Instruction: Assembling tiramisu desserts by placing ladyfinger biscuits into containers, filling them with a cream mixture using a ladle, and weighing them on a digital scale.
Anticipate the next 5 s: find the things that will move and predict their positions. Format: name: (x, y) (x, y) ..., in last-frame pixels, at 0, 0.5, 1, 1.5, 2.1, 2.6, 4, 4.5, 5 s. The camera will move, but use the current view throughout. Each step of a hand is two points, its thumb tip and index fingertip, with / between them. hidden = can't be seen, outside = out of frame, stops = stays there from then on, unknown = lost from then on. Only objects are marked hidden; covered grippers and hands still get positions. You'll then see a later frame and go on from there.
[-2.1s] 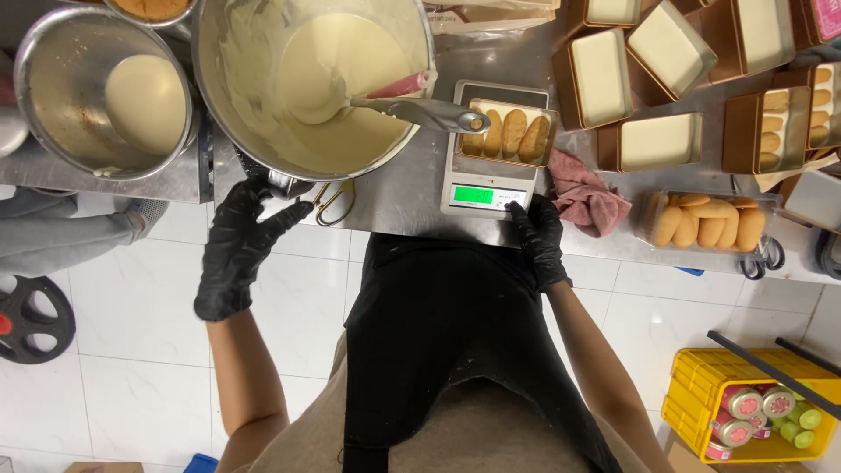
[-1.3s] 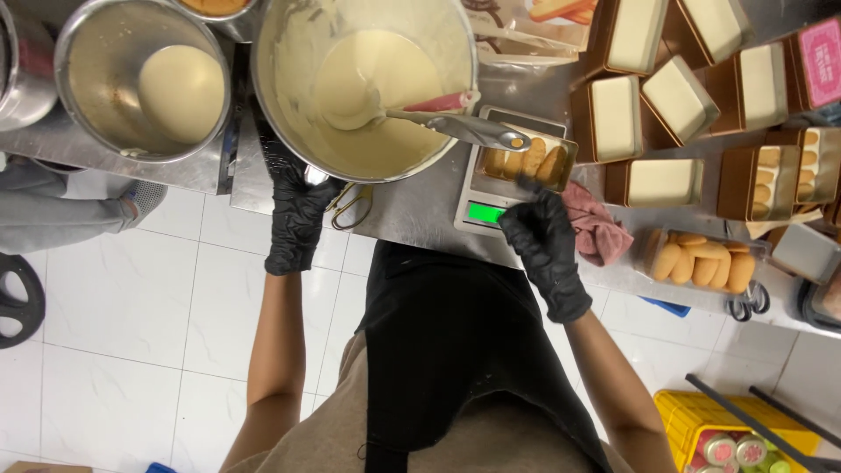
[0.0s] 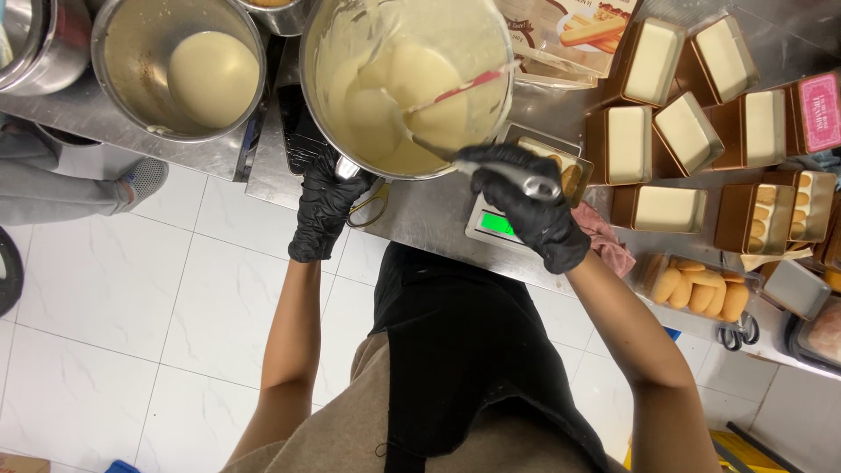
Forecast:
metal ladle: (440, 150) (455, 140) (508, 153) (605, 198) (656, 243) (634, 244) (626, 255) (635, 253) (639, 243)
left hand: (373, 175)/(363, 139) (372, 180)/(359, 140) (373, 179)/(364, 144) (374, 180)/(364, 148) (364, 185)/(342, 132) (360, 178)/(353, 148) (367, 173)/(324, 114) stops
right hand: (482, 176)/(474, 153) (523, 156)/(513, 142) (626, 194)/(603, 176) (762, 259)/(737, 247) (785, 327)/(761, 307) (685, 312)/(679, 307) (673, 342)/(673, 326) (679, 338)/(677, 334) (705, 312)/(711, 306)

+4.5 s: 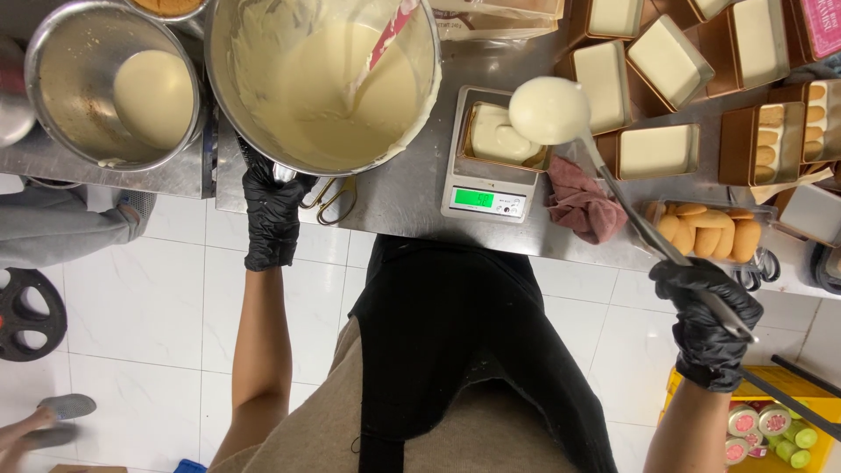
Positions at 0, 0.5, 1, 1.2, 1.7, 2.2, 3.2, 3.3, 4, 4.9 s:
metal ladle: (620, 200) (629, 188) (605, 194) (606, 193) (586, 218) (587, 216) (625, 184) (628, 184) (680, 163) (384, 129)
left hand: (316, 169)/(261, 119) (318, 165)/(261, 114) (313, 171)/(259, 116) (312, 172)/(267, 118) (315, 166)/(254, 113) (315, 170)/(286, 123) (314, 172)/(285, 128) (310, 174)/(286, 129) (315, 178)/(282, 131) (405, 233)/(394, 193)
right hand: (673, 284)/(671, 280) (705, 251)/(712, 242) (677, 274)/(667, 272) (666, 275)/(659, 275) (613, 309)/(614, 296) (612, 310)/(619, 298) (718, 260)/(692, 269) (723, 261)/(697, 270) (817, 258)/(765, 263) (512, 228)/(509, 193)

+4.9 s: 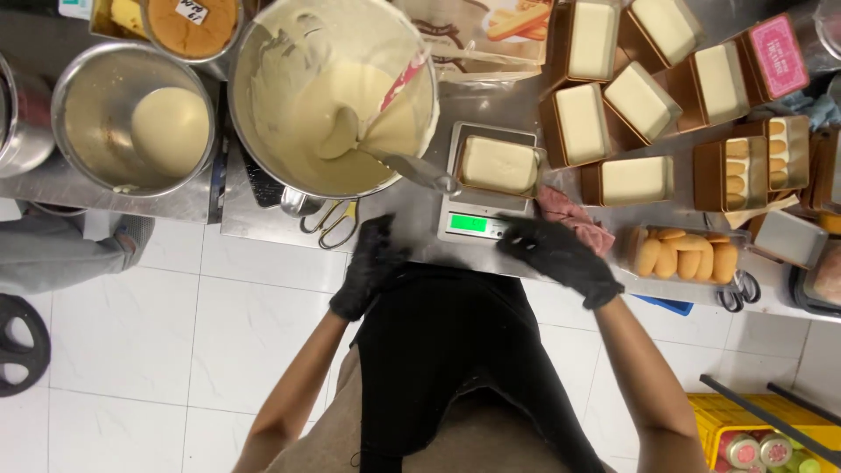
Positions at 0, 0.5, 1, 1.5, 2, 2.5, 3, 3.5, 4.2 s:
rectangular gold dessert tin: (498, 166) (498, 167) (542, 179) (568, 206) (561, 222) (554, 219) (569, 230) (587, 233) (601, 250)
left hand: (404, 257)/(394, 220) (463, 197)/(464, 150) (509, 208)/(500, 139) (521, 243)/(524, 164) (516, 260)/(537, 170) (518, 256)/(534, 168) (505, 264)/(522, 173) (523, 263)/(540, 173) (537, 278)/(567, 194)
right hand: (506, 251)/(502, 217) (510, 207)/(534, 141) (560, 224)/(588, 138) (571, 255)/(594, 195) (542, 257)/(584, 186) (533, 269)/(576, 195) (564, 274)/(613, 195) (586, 277)/(641, 200) (588, 296)/(679, 210)

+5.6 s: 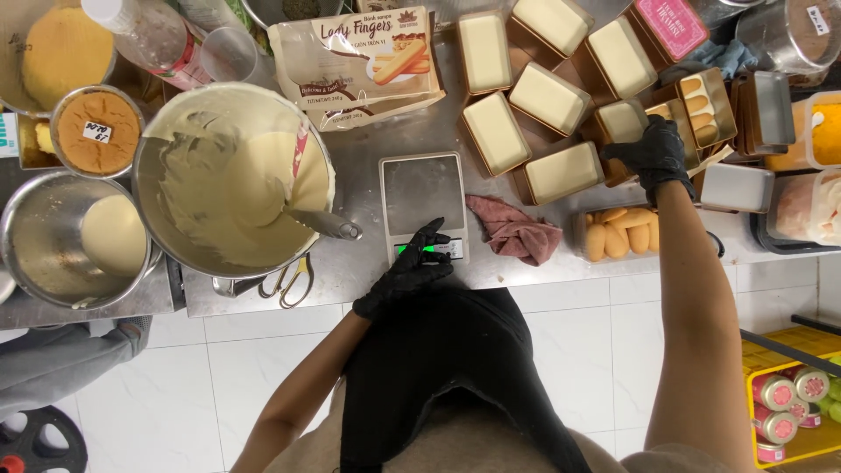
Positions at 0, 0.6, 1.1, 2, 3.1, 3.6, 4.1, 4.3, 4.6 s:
metal ladle: (300, 214) (300, 214) (300, 214) (300, 214) (300, 214) (300, 214) (260, 194) (245, 217) (254, 227)
large steel mixing bowl of cream: (233, 180) (233, 180) (233, 180) (233, 180) (233, 180) (226, 178) (225, 181) stops
rectangular gold dessert tin: (670, 121) (661, 130) (687, 135) (381, 203) stops
left hand: (445, 268)/(442, 222) (453, 267)/(449, 218) (439, 270)/(437, 221) (396, 228)/(365, 205) (272, 277)/(250, 249) (263, 258)/(218, 228) (262, 259)/(245, 237) stops
right hand: (602, 155)/(643, 120) (643, 174)/(654, 172) (696, 173)/(704, 166) (463, 227)/(459, 206) (465, 235)/(474, 231) (460, 242)/(475, 241) (272, 190)/(263, 172) (270, 228)/(238, 219) (279, 248)/(253, 235)

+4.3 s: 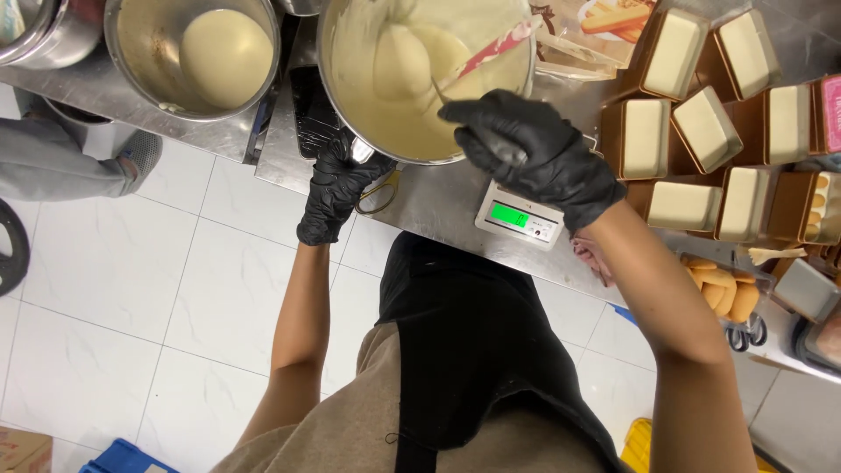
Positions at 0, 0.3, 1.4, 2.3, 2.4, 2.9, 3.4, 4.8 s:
metal ladle: (449, 108) (450, 123) (565, 142) (667, 225) (670, 229) (650, 236) (638, 248) (628, 257)
left hand: (389, 161)/(381, 124) (390, 161)/(383, 124) (386, 160)/(378, 125) (375, 173)/(365, 134) (382, 173)/(364, 124) (376, 173)/(352, 114) (383, 169)/(351, 108) (378, 166)/(358, 111)
right hand: (469, 133)/(451, 107) (467, 159)/(453, 132) (706, 204)/(689, 181) (780, 311)/(766, 297) (762, 307)/(758, 296) (704, 319)/(708, 310) (674, 328)/(683, 321) (670, 342)/(672, 339)

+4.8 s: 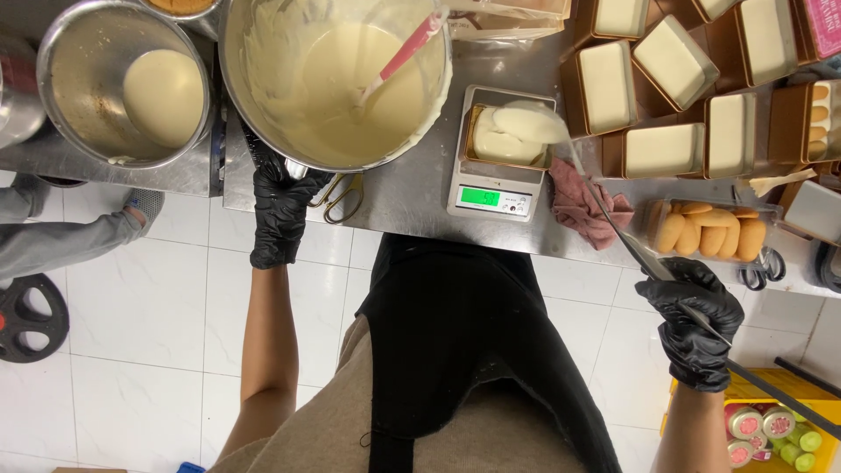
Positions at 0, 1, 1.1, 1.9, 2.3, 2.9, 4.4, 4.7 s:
metal ladle: (607, 214) (625, 192) (625, 194) (600, 210) (605, 210) (610, 207) (600, 205) (599, 204)
left hand: (329, 175)/(295, 125) (330, 177)/(283, 121) (333, 177)/(288, 120) (329, 173)/(279, 117) (327, 171)/(281, 116) (328, 167)/(272, 113) (328, 172)/(272, 114) (330, 166)/(266, 109)
right hand: (661, 295)/(663, 292) (719, 267)/(699, 253) (717, 267)/(697, 260) (650, 284)/(646, 288) (653, 299)/(651, 299) (664, 297)/(663, 301) (665, 281)/(657, 293) (674, 279)/(666, 292)

